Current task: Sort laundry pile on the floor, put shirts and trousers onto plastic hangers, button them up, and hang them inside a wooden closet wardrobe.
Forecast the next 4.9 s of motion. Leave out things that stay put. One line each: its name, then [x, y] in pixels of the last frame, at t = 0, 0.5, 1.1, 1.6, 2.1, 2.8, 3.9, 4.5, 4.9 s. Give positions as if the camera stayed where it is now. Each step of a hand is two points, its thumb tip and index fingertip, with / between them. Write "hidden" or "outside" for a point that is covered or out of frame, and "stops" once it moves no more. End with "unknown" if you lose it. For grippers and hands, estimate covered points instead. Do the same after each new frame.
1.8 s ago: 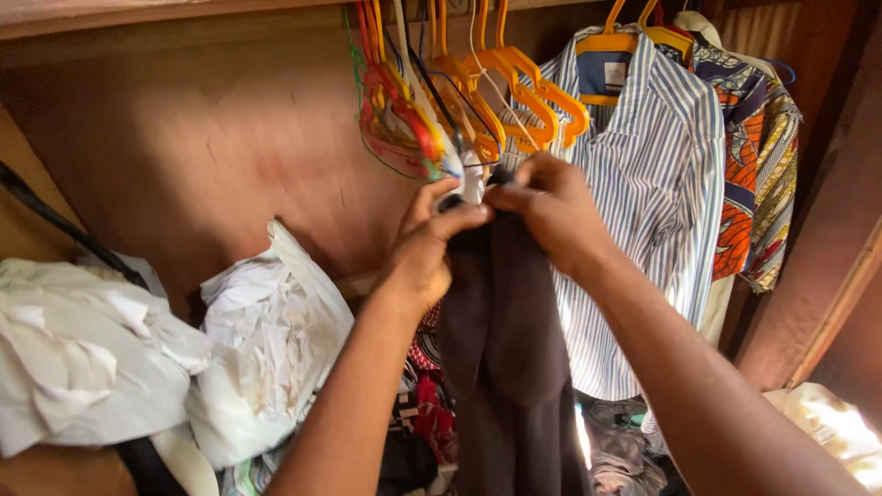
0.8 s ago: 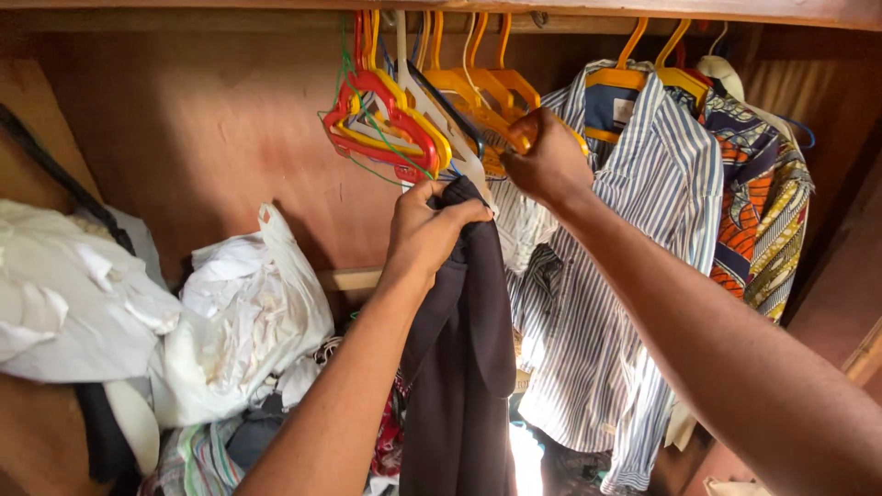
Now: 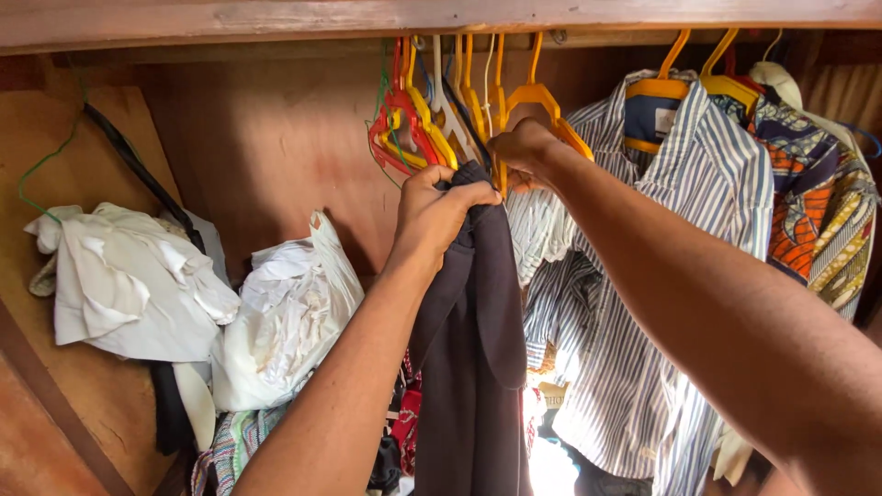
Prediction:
dark sweatpants: [471, 331] [467, 330] [498, 408] [478, 457] outside outside outside outside outside
orange plastic hanger: [502, 124] [538, 109] [530, 210] [564, 272] [556, 391] [532, 422] [464, 458] [388, 371] [361, 442]
left hand: [489, 194]/[474, 189] [481, 207]/[473, 197] [523, 269]/[503, 253] [443, 328]/[440, 310] [353, 349]/[361, 352] [357, 325]/[347, 336] [431, 421]/[416, 390] [363, 363]/[355, 337] [308, 465]/[314, 446]
right hand: [485, 144]/[493, 162] [543, 147]/[543, 140] [522, 253]/[527, 252] [563, 313]/[561, 310] [569, 436]/[579, 415] [633, 469]/[610, 457] [544, 455]/[557, 411] outside [588, 471]/[579, 415]

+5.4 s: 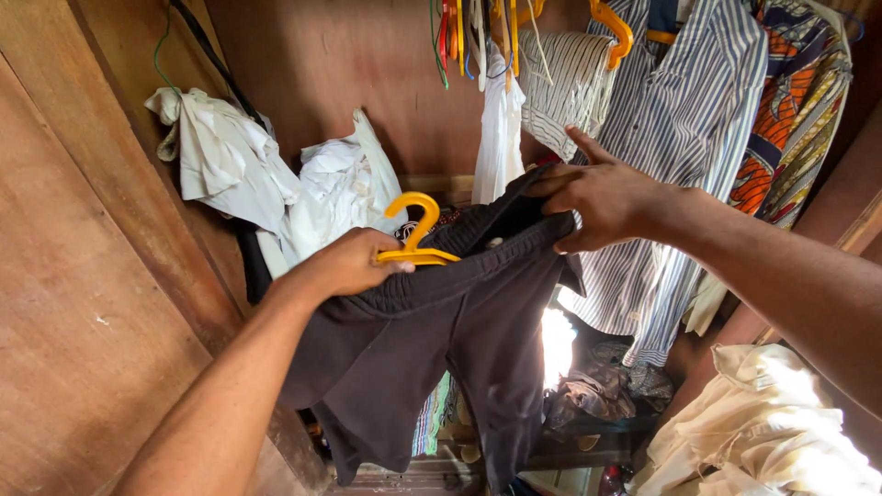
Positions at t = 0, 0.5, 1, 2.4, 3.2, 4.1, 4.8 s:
dark sweatpants: [434, 331] [398, 360] [388, 344] [472, 323] [463, 326] [487, 317] [507, 341]
orange plastic hanger: [416, 254] [449, 195] [423, 173] [473, 196] [472, 219] [495, 210] [518, 222]
left hand: [412, 270]/[399, 267] [432, 203]/[413, 215] [405, 181]/[384, 196] [404, 218]/[391, 198] [402, 198]/[405, 203] [455, 214]/[448, 189] [481, 226]/[477, 197]
right hand: [559, 255]/[550, 221] [528, 240]/[525, 196] [465, 358]/[468, 319] [526, 220]/[533, 210] [523, 229]/[536, 217] [570, 184]/[565, 160] [550, 223]/[560, 193]

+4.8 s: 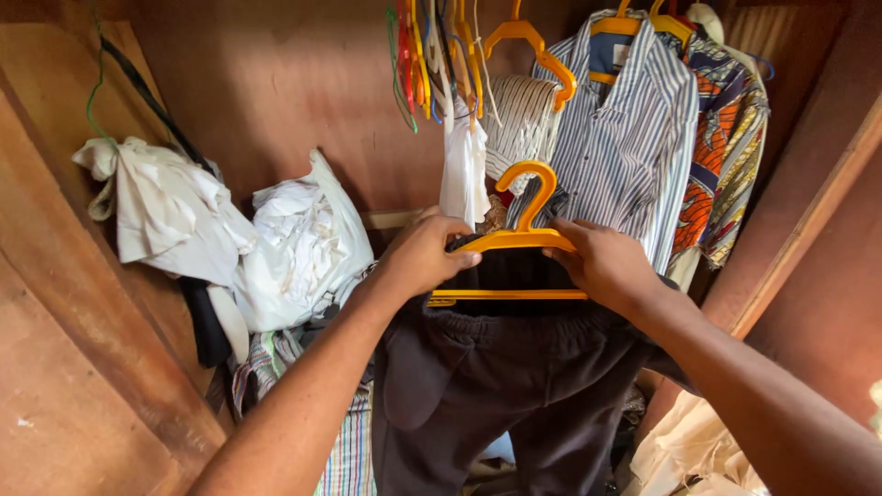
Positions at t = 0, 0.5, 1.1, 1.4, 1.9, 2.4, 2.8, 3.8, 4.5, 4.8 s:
dark sweatpants: [517, 379] [490, 299] [612, 183] [600, 162] [573, 157] [581, 146] [571, 127] [554, 121] [576, 113] [579, 123]
orange plastic hanger: [510, 252] [612, 196] [643, 129] [630, 106] [621, 76] [618, 25] [594, 30] [585, 49] stops
left hand: [478, 260]/[468, 230] [520, 196]/[523, 182] [579, 113]/[580, 109] [581, 99]/[572, 95] [592, 60]/[574, 49] [607, 30]/[572, 15] [580, 76]/[544, 60] [534, 172]/[514, 153] [574, 145]/[550, 131] [575, 150]/[544, 142]
right hand: [547, 253]/[552, 222] [624, 199]/[651, 167] [669, 112]/[655, 76] [647, 93]/[631, 56] [629, 72]/[630, 52] [628, 22]/[647, 8] [608, 28]/[612, 6] [560, 201]/[547, 172] [599, 194]/[584, 169] [604, 190]/[587, 167]

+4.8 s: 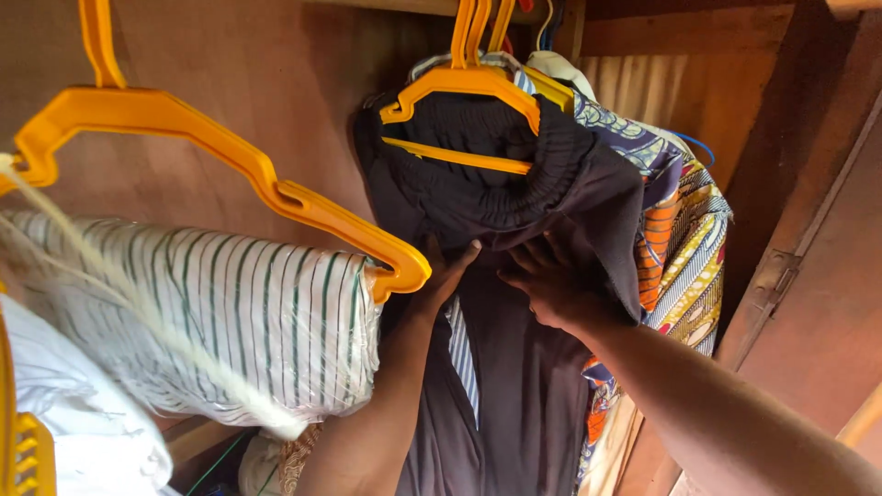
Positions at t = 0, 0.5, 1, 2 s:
dark sweatpants: [507, 276] [507, 294] [530, 268] [530, 268]
left hand: [477, 246]/[430, 231] [471, 274]/[425, 242] [494, 285]/[443, 259] [402, 330]/[438, 280]
right hand: [531, 303]/[500, 272] [534, 307]/[505, 272] [542, 309]/[528, 302] [625, 301]/[574, 273]

